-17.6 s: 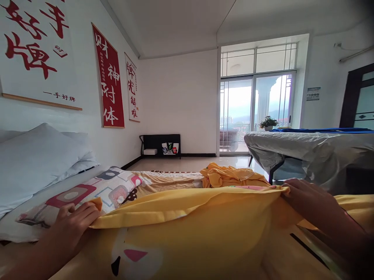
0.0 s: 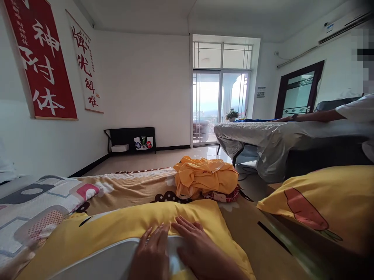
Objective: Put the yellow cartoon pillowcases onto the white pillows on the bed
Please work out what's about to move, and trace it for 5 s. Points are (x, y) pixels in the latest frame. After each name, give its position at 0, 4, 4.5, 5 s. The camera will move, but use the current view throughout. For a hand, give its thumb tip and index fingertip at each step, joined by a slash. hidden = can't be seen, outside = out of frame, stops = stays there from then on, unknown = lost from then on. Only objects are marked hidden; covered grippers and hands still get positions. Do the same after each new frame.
yellow cartoon pillowcase: (143, 237) (124, 236) (123, 236) (121, 238)
white pillow: (114, 263) hidden outside outside
right hand: (182, 252)/(170, 226) (213, 216)/(204, 201) (215, 217)/(204, 199) (219, 222)/(203, 203)

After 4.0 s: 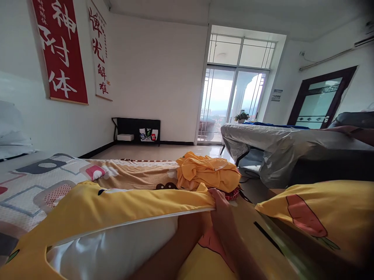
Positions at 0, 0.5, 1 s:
right hand: (213, 209)/(205, 194) (215, 210)/(206, 192) (218, 215)/(205, 196)

